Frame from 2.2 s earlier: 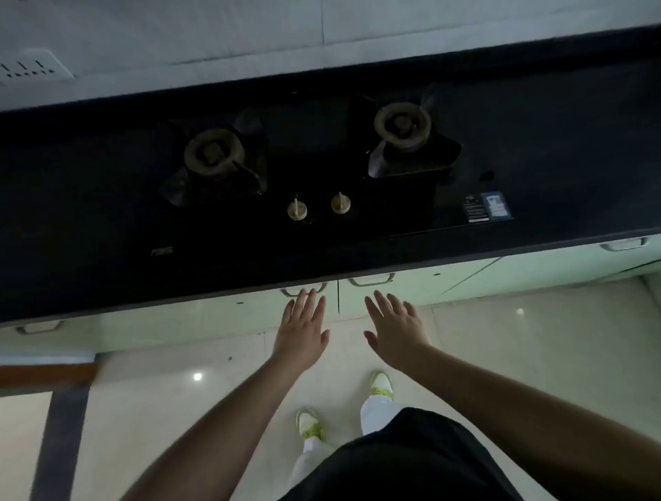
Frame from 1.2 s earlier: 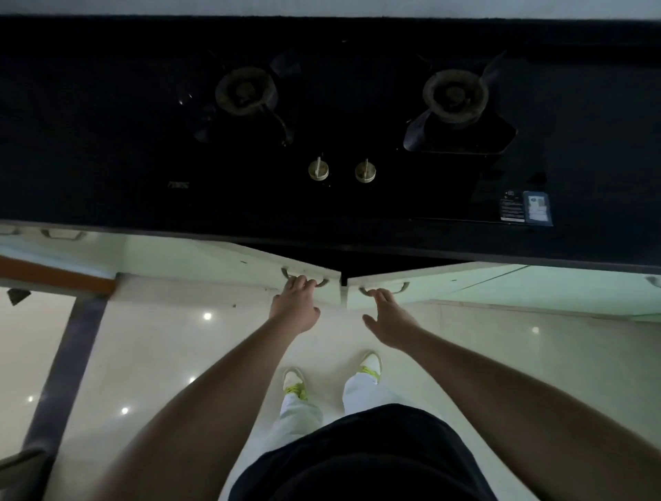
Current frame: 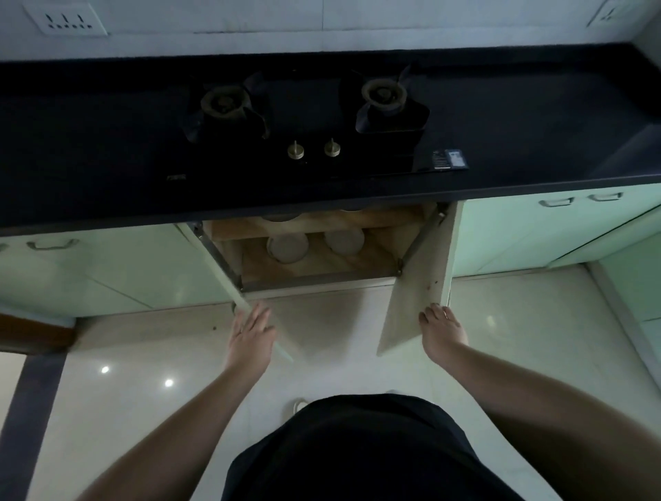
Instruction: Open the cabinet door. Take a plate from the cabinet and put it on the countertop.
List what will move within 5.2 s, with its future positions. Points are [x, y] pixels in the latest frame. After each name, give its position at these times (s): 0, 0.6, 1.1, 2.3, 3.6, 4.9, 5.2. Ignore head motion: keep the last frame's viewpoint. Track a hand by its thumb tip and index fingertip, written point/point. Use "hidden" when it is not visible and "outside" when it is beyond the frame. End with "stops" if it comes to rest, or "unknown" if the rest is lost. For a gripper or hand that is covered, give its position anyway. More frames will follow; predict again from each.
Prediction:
pale green cabinet door, left-hinged: [231, 288] [237, 289] [218, 308] [193, 310] stops
pale green cabinet door, right-hinged: [423, 279] [468, 276] [450, 278] stops
white plate with cartoon cats: [351, 210] [351, 210] [351, 210] [351, 210] hidden [349, 192] [350, 189]
left hand: [270, 337]/[274, 330] [275, 346]/[270, 331] [233, 374]/[225, 357] [257, 307]/[257, 281] [332, 245]/[326, 231] [338, 195]/[329, 179] [327, 188]/[322, 182]
right hand: [427, 328]/[422, 309] [460, 333]/[457, 317] [375, 323]/[371, 299] [329, 312]/[336, 273] [351, 247]/[354, 230] [363, 194]/[370, 183] [370, 191]/[372, 188]

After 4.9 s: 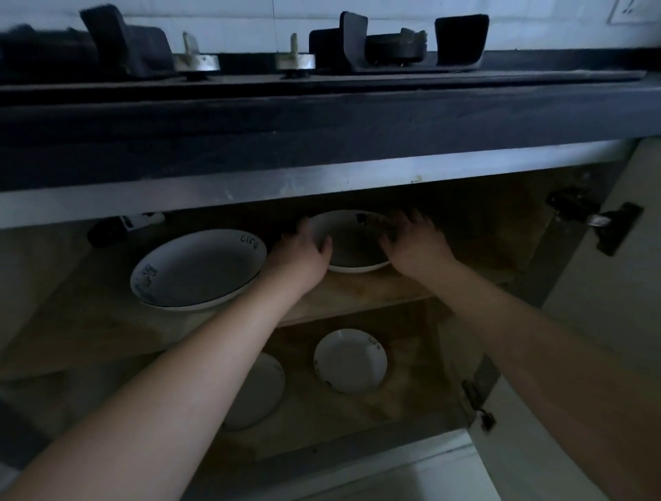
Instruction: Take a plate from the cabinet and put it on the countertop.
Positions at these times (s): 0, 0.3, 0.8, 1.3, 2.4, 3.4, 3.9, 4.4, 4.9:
white plate with cartoon cats: [349, 240] [351, 241] [353, 241] [355, 265] [373, 396] hidden hidden hidden hidden
left hand: [327, 235]/[306, 212] [305, 234]/[294, 230] [306, 249]/[306, 240] [293, 271]/[293, 253] [182, 480]/[222, 382] unknown
right hand: [380, 231]/[388, 214] [390, 231]/[392, 231] [412, 237]/[407, 227] [427, 258]/[416, 249] [574, 385]/[513, 332] unknown

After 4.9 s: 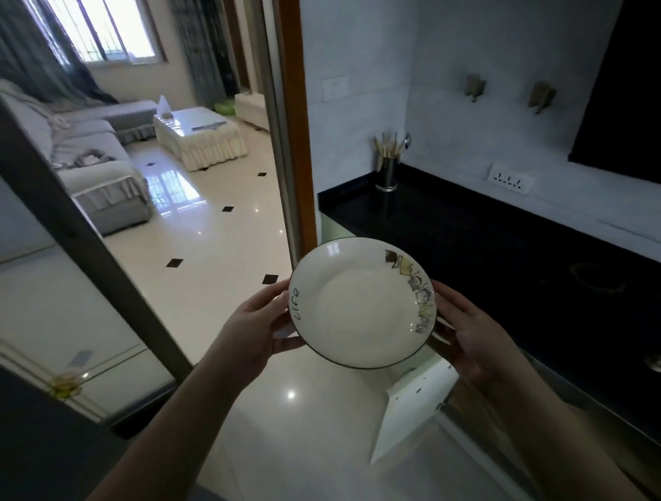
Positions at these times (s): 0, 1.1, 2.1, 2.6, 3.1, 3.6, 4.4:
white plate with cartoon cats: [362, 303] [333, 202] [350, 184] [372, 191] [380, 195] stops
left hand: [292, 294]/[302, 284] [291, 193]/[300, 188] [326, 173]/[331, 173] [353, 180]/[355, 180] [363, 182]/[368, 188] [369, 184]/[373, 188] [363, 189]/[368, 187]
right hand: [432, 298]/[423, 285] [375, 199]/[370, 190] [377, 186]/[377, 180] [394, 195]/[394, 193] [398, 194]/[397, 196] [398, 197]/[400, 202] [399, 205]/[399, 203]

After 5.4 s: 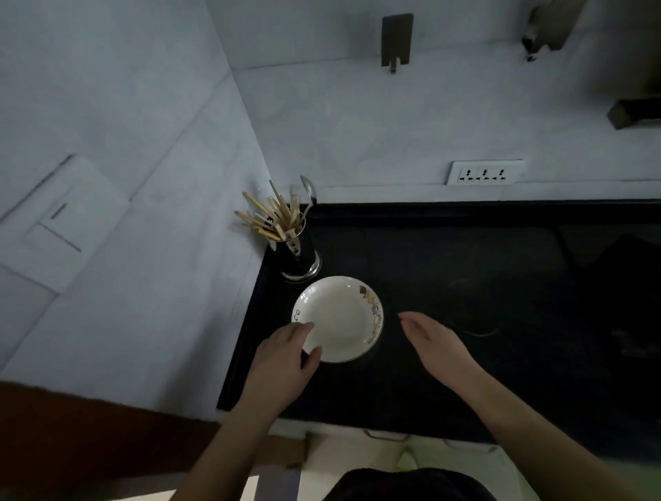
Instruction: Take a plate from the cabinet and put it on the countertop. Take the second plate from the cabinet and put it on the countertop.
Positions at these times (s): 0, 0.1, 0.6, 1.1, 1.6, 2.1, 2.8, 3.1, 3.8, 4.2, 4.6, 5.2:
left hand: [318, 345]/[311, 320] [317, 353]/[310, 323] [313, 443]/[314, 390] outside outside unknown
right hand: [403, 321]/[399, 312] [394, 337]/[396, 318] [379, 458]/[398, 416] outside unknown

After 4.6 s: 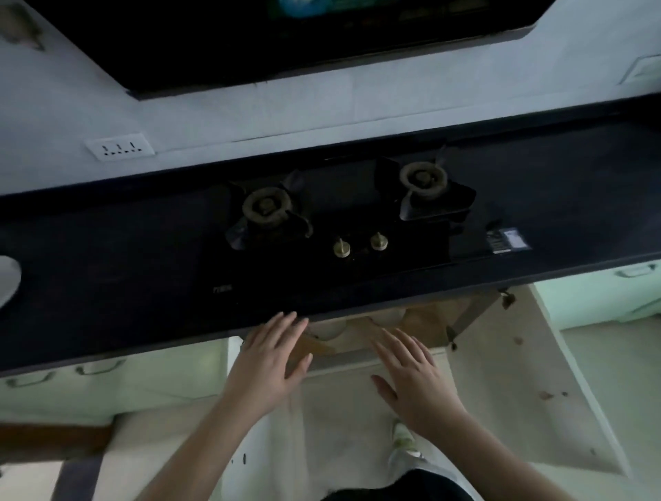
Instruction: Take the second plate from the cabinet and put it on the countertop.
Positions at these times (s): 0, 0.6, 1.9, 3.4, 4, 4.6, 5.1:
white plate with cartoon cats: [320, 305] [320, 305] [320, 305] [318, 292] [332, 355] [282, 453] outside
left hand: [310, 354]/[304, 319] [325, 371]/[314, 350] [325, 334]/[312, 316] [296, 299]/[287, 289] [310, 378]/[303, 367] [231, 490]/[219, 471] outside
right hand: [372, 374]/[371, 336] [364, 366]/[361, 340] [338, 333]/[337, 315] [344, 283]/[341, 281] [369, 344]/[358, 336] [353, 425]/[332, 412] [326, 488]/[302, 444]

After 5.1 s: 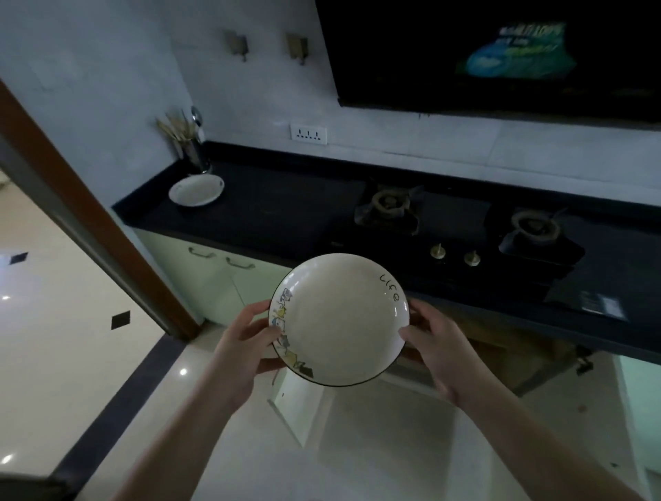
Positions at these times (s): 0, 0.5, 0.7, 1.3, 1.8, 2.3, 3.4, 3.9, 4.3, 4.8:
white plate with cartoon cats: [339, 319] [334, 327] [277, 340] [131, 319] [158, 252] [165, 220] [178, 187] [236, 183] [254, 189] [263, 192]
left hand: [280, 328]/[284, 306] [265, 347]/[263, 321] [209, 367]/[206, 342] [60, 341]/[74, 328] [104, 266]/[116, 261] [121, 228]/[132, 227] [158, 186]/[164, 182] [217, 183]/[220, 183] [235, 189]/[239, 190] [242, 195]/[247, 192]
right hand: [395, 329]/[391, 300] [399, 306]/[386, 296] [347, 311]/[333, 300] [215, 292]/[197, 283] [222, 242]/[209, 230] [221, 218]/[216, 207] [223, 199]/[216, 189] [269, 195]/[267, 190] [284, 199]/[283, 195] [293, 203]/[293, 199]

